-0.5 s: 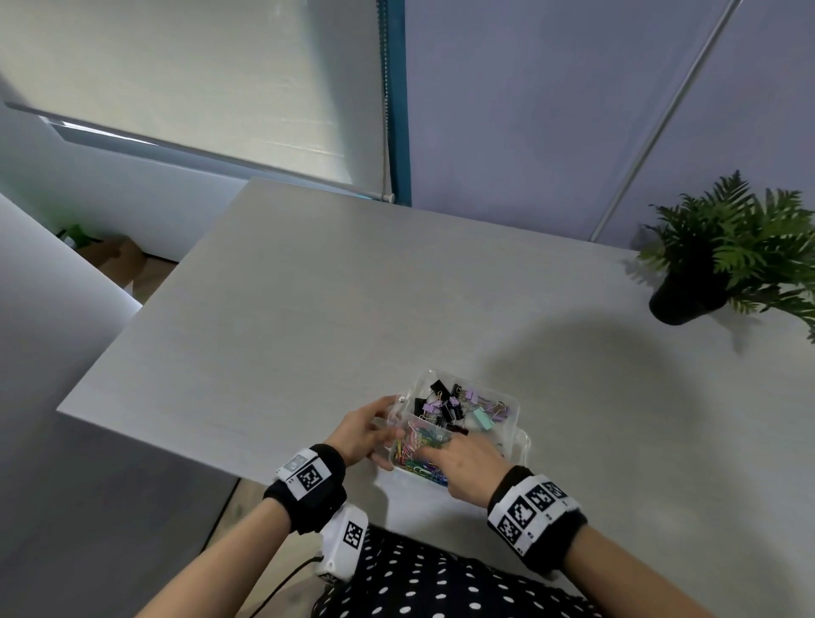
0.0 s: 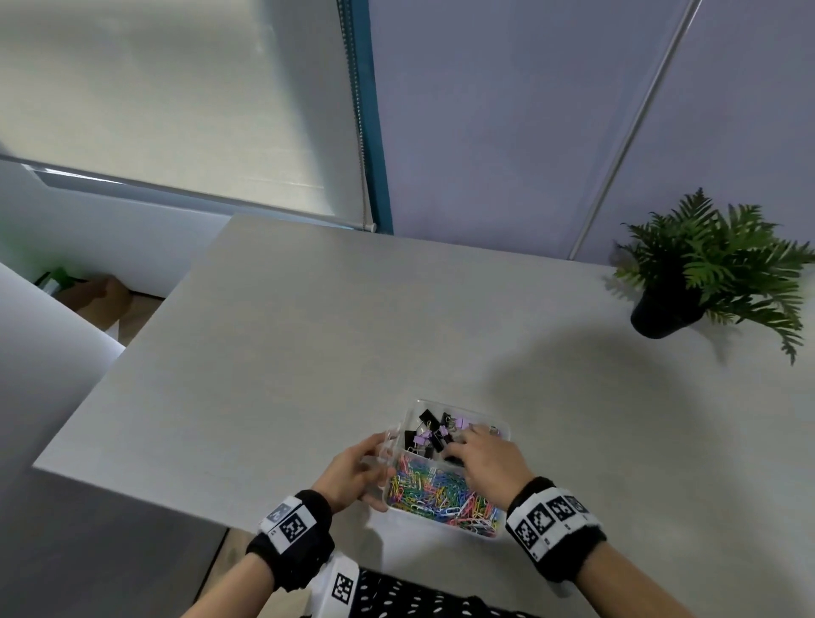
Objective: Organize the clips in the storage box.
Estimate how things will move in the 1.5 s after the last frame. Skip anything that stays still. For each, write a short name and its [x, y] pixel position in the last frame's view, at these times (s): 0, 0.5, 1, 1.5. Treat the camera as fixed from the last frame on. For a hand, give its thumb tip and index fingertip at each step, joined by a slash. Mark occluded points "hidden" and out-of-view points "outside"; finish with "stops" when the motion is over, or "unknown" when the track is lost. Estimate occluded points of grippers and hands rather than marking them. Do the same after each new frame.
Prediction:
clear plastic storage box of clips: [448, 469] [460, 442] [470, 401] [470, 393]
left hand: [385, 472]/[390, 434] [404, 449]/[408, 419] [413, 406]/[420, 383] [416, 396]/[421, 374]
right hand: [453, 459]/[439, 447] [519, 438]/[523, 446] [525, 401]/[530, 407] [525, 394]/[527, 399]

